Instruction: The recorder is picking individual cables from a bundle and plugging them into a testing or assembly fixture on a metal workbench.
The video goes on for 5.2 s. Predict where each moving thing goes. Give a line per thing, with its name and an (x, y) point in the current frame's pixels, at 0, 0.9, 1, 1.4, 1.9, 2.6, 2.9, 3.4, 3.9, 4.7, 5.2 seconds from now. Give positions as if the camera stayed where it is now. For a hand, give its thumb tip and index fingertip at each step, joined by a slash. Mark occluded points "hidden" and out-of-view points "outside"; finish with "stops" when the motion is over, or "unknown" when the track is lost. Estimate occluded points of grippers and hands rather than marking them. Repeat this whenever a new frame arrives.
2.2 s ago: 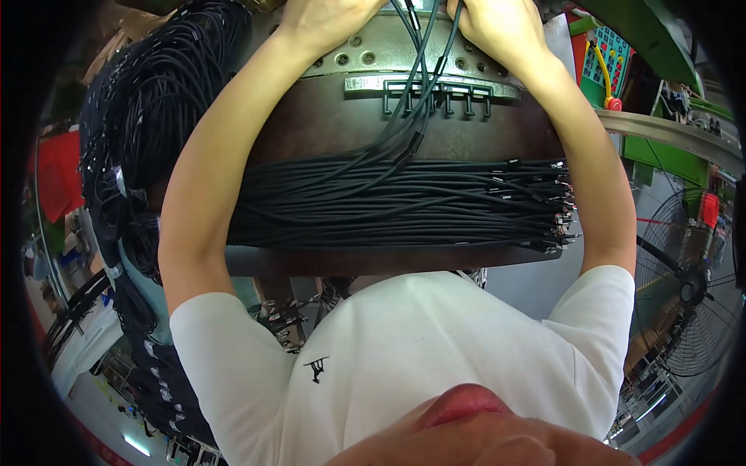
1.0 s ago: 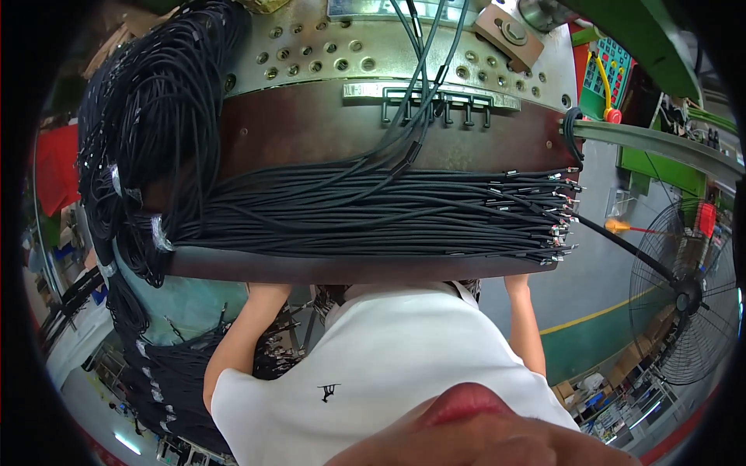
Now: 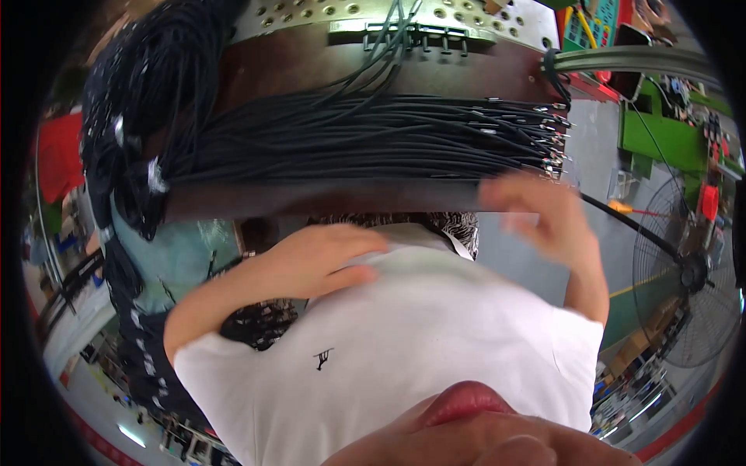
black plastic molding runner: (416, 38) (604, 150) (589, 155) hidden hidden hidden hidden hidden hidden hidden hidden
small bunch of black cables: hidden hidden hidden (553, 164) (424, 121) (412, 119) (430, 123) (433, 124) (442, 119) (469, 135) (475, 130)
left hand: (370, 285)/(384, 249) (258, 126)/(255, 114) (319, 157)/(310, 132) (552, 187)/(540, 182) (422, 138)/(434, 145) (396, 124)/(420, 142) (420, 135)/(439, 154) (426, 133)/(448, 162) (442, 127)/(457, 160) (468, 82)/(488, 94) (459, 133)/(439, 175)
right hand: (495, 229)/(488, 191) (592, 150)/(609, 139) (593, 175)/(606, 167) (478, 211)/(475, 202) (455, 103)/(459, 77) (444, 93)/(440, 84) (460, 88)/(445, 70) (454, 92)/(458, 82) (474, 95)/(468, 83) (487, 93)/(491, 86) (531, 93)/(533, 84)

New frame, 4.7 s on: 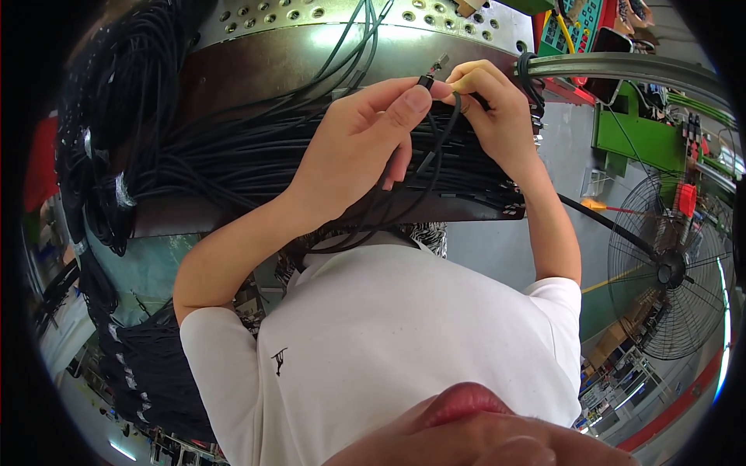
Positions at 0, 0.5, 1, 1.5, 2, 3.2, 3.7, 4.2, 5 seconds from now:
small bunch of black cables: (357, 49) (357, 49) (357, 49) (390, 17) (346, 30) hidden hidden hidden hidden
small bunch of black cables: (434, 140) (439, 136) (435, 147) (435, 147) (435, 147) (360, 66) (362, 29) (367, 38) (347, 48)
left hand: (426, 87)/(451, 98) (417, 142)/(397, 186) (341, 12)/(346, 22) outside outside/(391, 9) (371, 7)/(399, 48) outside outside (257, 129)/(277, 96)
right hand: (453, 96)/(456, 88) (499, 95)/(501, 86) (473, 104)/(472, 90) outside outside outside outside outside (545, 93)/(554, 68)

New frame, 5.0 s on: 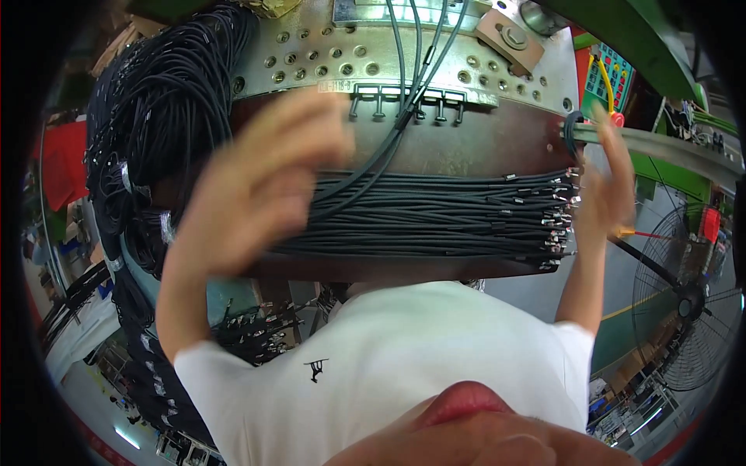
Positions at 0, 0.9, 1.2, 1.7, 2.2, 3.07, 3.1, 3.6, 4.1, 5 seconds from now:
slotted metal fixture bar: (408, 93) (408, 93) (408, 93) (408, 93) (432, 84) (446, 161) stops
black plastic molding runner: (408, 101) (408, 101) (408, 101) (408, 101) (448, 64) hidden hidden hidden hidden hidden
small bunch of black cables: hidden hidden hidden hidden hidden hidden hidden (543, 210) (442, 188) (407, 189)
left hand: (314, 211)/(330, 166) (312, 230)/(312, 218) (343, 257)/(331, 255) (464, 232)/(442, 163) (365, 91)/(359, 72) (273, 205)/(268, 166) (291, 216)/(292, 178) (542, 243)/(537, 249) (438, 226)/(462, 237) (404, 216)/(437, 231)
right hand: (596, 161)/(608, 135) (432, 202)/(426, 185) (509, 261)/(508, 246) (428, 106)/(439, 55) (456, 44)/(461, 49) (488, 255)/(489, 246) (488, 254)/(489, 244) (526, 221)/(528, 212) (480, 170)/(480, 153) (444, 171)/(432, 163)

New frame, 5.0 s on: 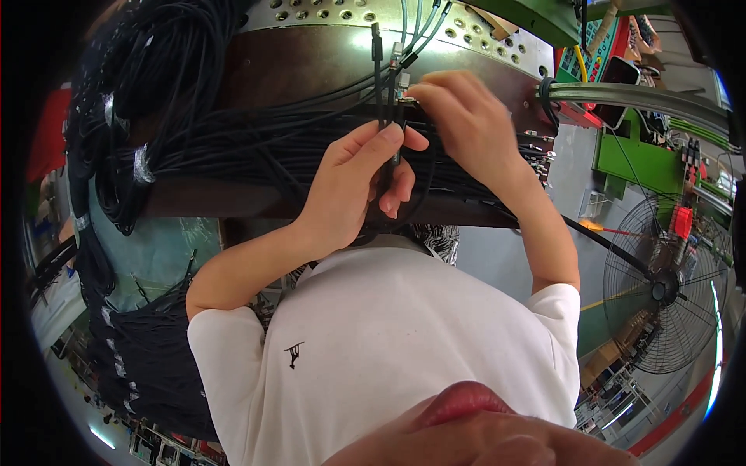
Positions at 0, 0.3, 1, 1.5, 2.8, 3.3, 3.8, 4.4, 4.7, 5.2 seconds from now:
slotted metal fixture bar: (408, 97) (408, 97) (408, 97) (408, 97) (408, 97) (408, 97) (435, 97) (438, 102) stops
small bunch of black cables: (403, 61) (403, 61) (403, 61) (403, 61) (403, 61) (403, 61) (403, 61) (419, 29) (403, 37) (341, 165)
small bunch of black cables: (389, 126) (420, 150) (429, 153) (431, 152) (454, 144) (467, 168) (451, 163) stops
left hand: (392, 126)/(420, 148) (368, 123)/(401, 124) (406, 152)/(440, 161) (427, 178)/(450, 206) (455, 166)/(461, 202) (453, 215)/(440, 236) outside outside/(458, 12) outside/(454, 15) (341, 186)/(343, 231)
right hand: (426, 109)/(416, 96) (443, 98)/(445, 90) (479, 118)/(476, 102) (471, 132)/(469, 118) (472, 133)/(480, 127) (497, 109)/(503, 102) (479, 118)/(484, 111) outside outside (427, 22)/(438, 8)

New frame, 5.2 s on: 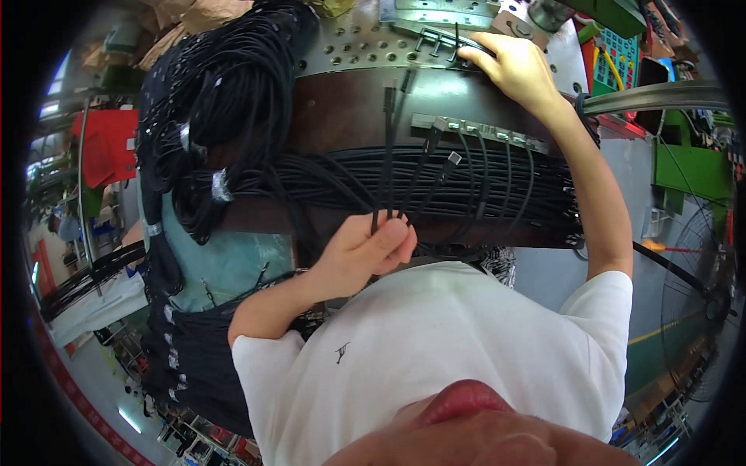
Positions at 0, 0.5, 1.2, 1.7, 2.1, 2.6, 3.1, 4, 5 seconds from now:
yellow-handled cutting pliers: (606, 66) (606, 66) (606, 66) (606, 66) (606, 66) (606, 66) (611, 279) (476, 233) (453, 218)
slotted metal fixture bar: (441, 36) (461, 71) stops
black plastic molding runner: (449, 45) (453, 83) stops
small bunch of black cables: (399, 192) (426, 175) (415, 216) (479, 184) (477, 155) (460, 163) (432, 193) (439, 194) (421, 178)
left hand: (396, 209)/(400, 247) (434, 202)/(450, 216) (412, 227)/(406, 206) (382, 155)/(378, 103) (463, 127)/(462, 146) (428, 132)/(447, 153) (410, 191)/(440, 143) (426, 199)/(421, 204) (414, 188)/(407, 194)
right hand: (461, 59)/(469, 44) (454, 152)/(450, 157) (533, 160)/(498, 172) (512, 196)/(495, 199) (623, 101)/(629, 90) (611, 78)/(617, 69) (618, 271)/(618, 251) (483, 264)/(496, 216) (466, 258)/(472, 208)

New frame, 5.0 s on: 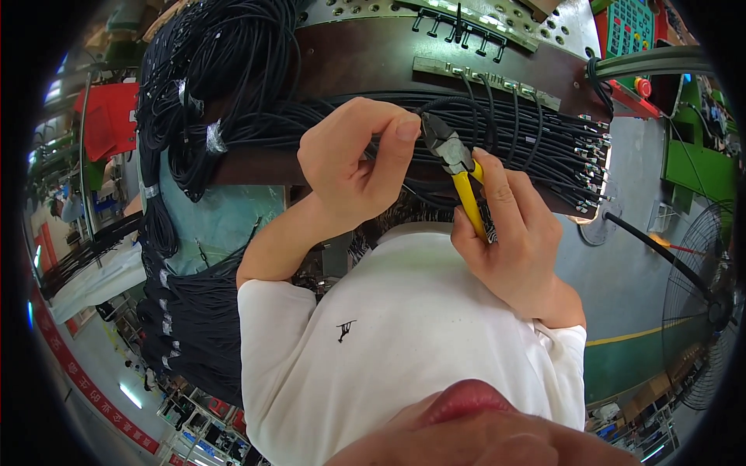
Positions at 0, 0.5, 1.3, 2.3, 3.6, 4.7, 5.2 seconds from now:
yellow-handled cutting pliers: (457, 160) (462, 163) (461, 157) (635, 183) (621, 39) stops
small bunch of black cables: (422, 114) (422, 119) (420, 112) (370, 18) hidden hidden hidden
small bunch of black cables: (511, 128) (511, 128) (511, 128) (511, 128) (498, 141) (460, 46) (463, 48)
left hand: (413, 119)/(405, 127) (398, 117)/(408, 121) (411, 121)/(407, 121) (273, 22)/(286, 27) (443, 80)/(453, 51) outside outside
right hand: (470, 210)/(479, 148) (475, 215)/(480, 149) (473, 206)/(477, 148) (628, 243)/(608, 165) (508, 85)/(497, 72) outside outside

